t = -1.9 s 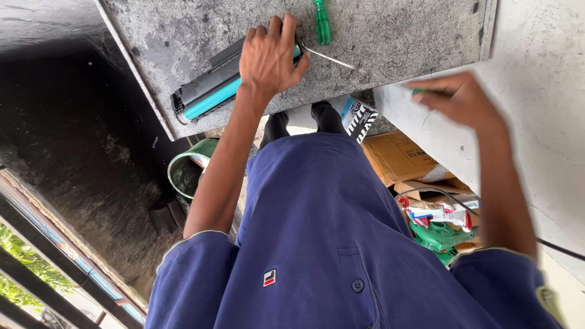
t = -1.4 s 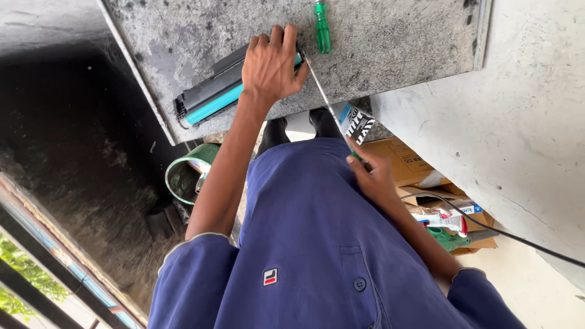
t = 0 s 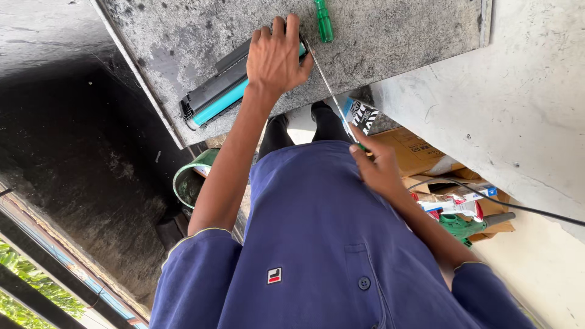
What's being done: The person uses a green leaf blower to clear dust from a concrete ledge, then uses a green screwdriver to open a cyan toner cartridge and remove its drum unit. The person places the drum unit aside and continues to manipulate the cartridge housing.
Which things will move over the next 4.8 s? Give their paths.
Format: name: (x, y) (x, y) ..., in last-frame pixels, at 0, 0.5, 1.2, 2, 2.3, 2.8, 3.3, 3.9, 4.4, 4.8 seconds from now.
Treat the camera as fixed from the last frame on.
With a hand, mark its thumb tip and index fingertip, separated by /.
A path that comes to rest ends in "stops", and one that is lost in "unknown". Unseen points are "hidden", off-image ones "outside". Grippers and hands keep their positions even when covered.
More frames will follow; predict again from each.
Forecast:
long thin green screwdriver: (340, 111) (325, 124) (335, 120) (351, 111) (349, 111) (367, 97) (321, 113) (334, 109) (344, 109) (344, 110)
left hand: (306, 53)/(288, 25) (309, 55)/(290, 13) (312, 54)/(293, 22) (316, 51)/(295, 13) (317, 53)/(297, 13) (315, 49)/(296, 15) (317, 47)/(294, 21) (315, 49)/(295, 30) (316, 53)/(294, 17) (316, 53)/(294, 15)
right hand: (353, 149)/(352, 127) (326, 159)/(332, 135) (337, 154)/(340, 129) (361, 150)/(363, 128) (362, 149)/(362, 128) (377, 130)/(372, 109) (319, 154)/(327, 126) (337, 145)/(342, 121) (355, 149)/(357, 122) (353, 151)/(355, 126)

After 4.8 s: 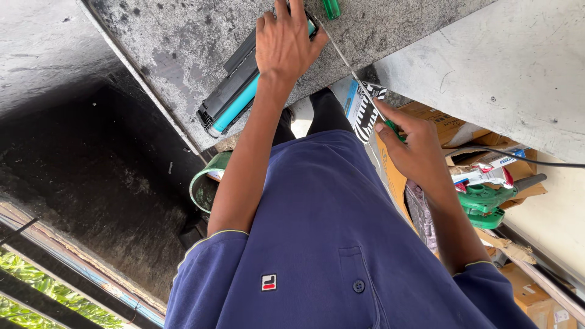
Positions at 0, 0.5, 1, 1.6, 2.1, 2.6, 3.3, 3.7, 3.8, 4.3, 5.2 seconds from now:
black toner cartridge housing: (253, 67) (252, 67) (268, 84) (263, 78) (251, 63) stops
cyan drum cylinder: (263, 78) (262, 79) (276, 98) (272, 87) (263, 70) stops
long thin green screwdriver: (360, 84) (358, 87) (366, 64) (400, 89) (367, 81) (366, 81) (366, 79) (347, 88) (341, 88) (333, 90) outside
left hand: (320, 29)/outside (319, 32)/outside (335, 64)/(316, 36) (322, 54)/(313, 19) (311, 34)/outside (309, 34)/(291, 2) (310, 33)/(292, 0) (311, 31)/outside (310, 32)/outside (313, 30)/(293, 5) (308, 35)/outside
right hand: (376, 127)/(375, 99) (374, 127)/(372, 100) (382, 91)/(374, 64) (412, 134)/(412, 111) (388, 119)/(385, 108) (385, 117)/(382, 104) (384, 116)/(381, 103) (356, 128)/(356, 100) (346, 131)/(350, 102) (332, 133)/(341, 104) (318, 14)/(314, 2)

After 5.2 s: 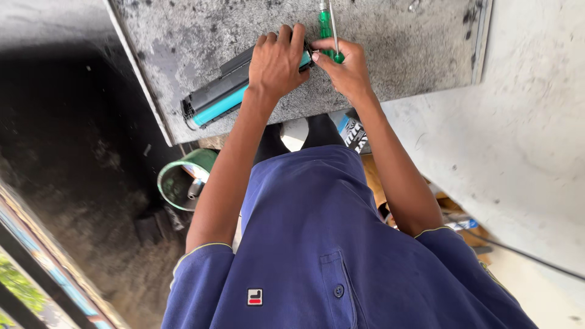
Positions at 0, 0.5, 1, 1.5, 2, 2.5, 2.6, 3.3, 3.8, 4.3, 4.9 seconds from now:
black toner cartridge housing: (245, 80) (250, 77) (249, 67) (256, 73) (254, 75) (257, 76) (257, 77) (247, 68) (250, 69) (261, 67) (255, 68)
cyan drum cylinder: (252, 90) (255, 81) (249, 70) (258, 81) (253, 89) (252, 91) (250, 93) (237, 92) (252, 90) (270, 87) (254, 91)
long thin green screwdriver: (334, 26) outside outside (435, 90) (379, 86) (377, 84) (386, 61) (377, 12) outside outside (446, 10)
black plastic end cap: (312, 53) hidden hidden hidden hidden hidden hidden outside stops
left hand: (302, 70)/(295, 32) (315, 72)/(306, 27) (303, 62)/(299, 37) (311, 66)/(305, 45) (305, 63)/(302, 43) (307, 63)/(305, 43) (307, 66)/(305, 44) (300, 63)/(297, 50) (299, 62)/(298, 54) (303, 58)/(303, 49) (292, 68)/(290, 50)
right hand: (315, 56)/(315, 45) (334, 12)/(334, 2) outside (425, 84)/(424, 80) (418, 107)/(412, 89) (426, 101)/(420, 84) (443, 67)/(434, 58) outside (456, 16)/(447, 33) (472, 30)/(478, 27) (317, 63)/(318, 53)

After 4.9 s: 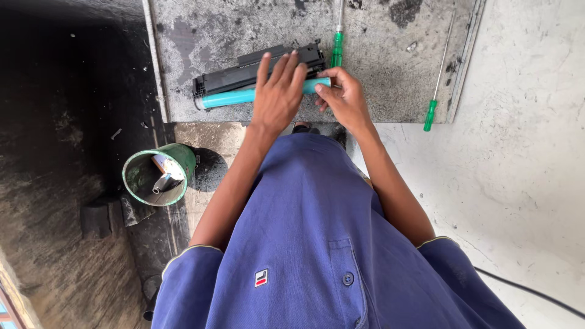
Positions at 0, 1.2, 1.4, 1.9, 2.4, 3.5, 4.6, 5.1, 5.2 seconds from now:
cyan drum cylinder: (265, 93) (232, 17) outside outside (253, 4) stops
long thin green screwdriver: (440, 75) (440, 75) (440, 75) (440, 75) (440, 75) (382, 110) (348, 109) (331, 20) (328, 15)
left hand: (292, 84)/(295, 68) (221, 106)/(207, 77) (220, 104)/(205, 72) (216, 99)/(202, 68) (266, 95)/(256, 51) (296, 84)/(284, 41) (295, 83)/(284, 41) (293, 80)/(277, 35) (293, 80)/(277, 35)
right hand: (317, 86)/(318, 77) (351, 14)/(357, 7) outside (308, 3)/outside (354, 60)/(360, 52) (411, 144)/(414, 134) (357, 127)/(368, 120) outside outside

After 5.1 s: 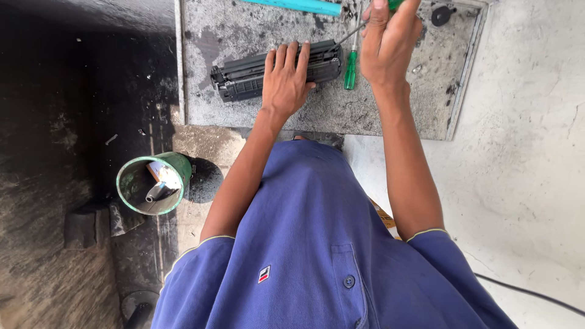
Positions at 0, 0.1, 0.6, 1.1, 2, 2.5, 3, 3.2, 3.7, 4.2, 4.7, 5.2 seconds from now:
long thin green screwdriver: (367, 22) (365, 17) (392, 36) (399, 57) (387, 87) (386, 75) (472, 85) (509, 100) (445, 89) (438, 91) stops
thick-handled green screwdriver: (354, 51) (354, 51) (354, 51) (354, 51) (354, 51) (354, 51) (354, 51) (354, 51) (354, 51) (353, 49) (421, 80) (451, 97)
left hand: (314, 82)/(305, 38) (314, 82)/(304, 38) (311, 87)/(309, 47) (313, 87)/(316, 68) (313, 87)/(317, 68) (315, 84)/(316, 63) (310, 79)/(310, 65) (310, 78)/(312, 64) (310, 78)/(311, 63) (309, 79)/(311, 65) (312, 81)/(313, 67) (308, 86)/(313, 75)
right hand: outside outside (417, 18)/outside (434, 47)/(427, 37) (417, 104)/(417, 97) (413, 82)/(413, 74) (511, 103)/(521, 95) (523, 124)/(526, 128) (433, 122)/(441, 121) (345, 74)/(358, 70) (407, 102)/(415, 103) (437, 106)/(447, 105)

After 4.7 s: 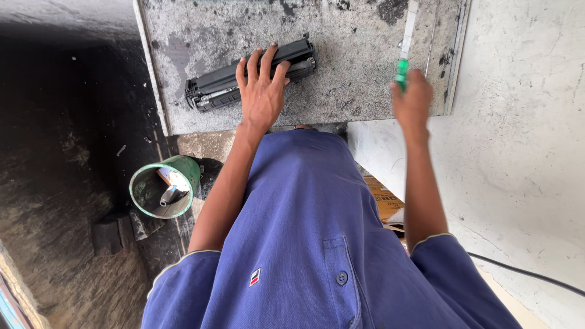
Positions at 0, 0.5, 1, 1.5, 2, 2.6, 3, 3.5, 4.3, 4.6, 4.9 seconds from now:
thick-handled green screwdriver: (404, 60) (437, 74) stops
thin dark gray roller: hidden hidden (231, 96) (214, 101) (265, 100) (311, 41) (278, 4) outside outside stops
left hand: (288, 78)/(286, 64) (285, 83)/(288, 71) (281, 85)/(285, 71) (285, 90)/(277, 64) (286, 92)/(271, 49) (288, 92)/(274, 53) (287, 91)/(273, 51) (286, 89)/(273, 50) (287, 91)/(278, 56) (290, 92)/(279, 56) (288, 94)/(277, 61)
right hand: (393, 85)/(402, 85) (425, 85)/(435, 83) (304, 77)/(307, 66) (307, 83)/(310, 75) (377, 89)/(377, 85) (379, 48)/(380, 44) (355, 6)/(354, 3) outside (345, 96)/(346, 95) (348, 114)/(350, 111) (346, 111)/(347, 107)

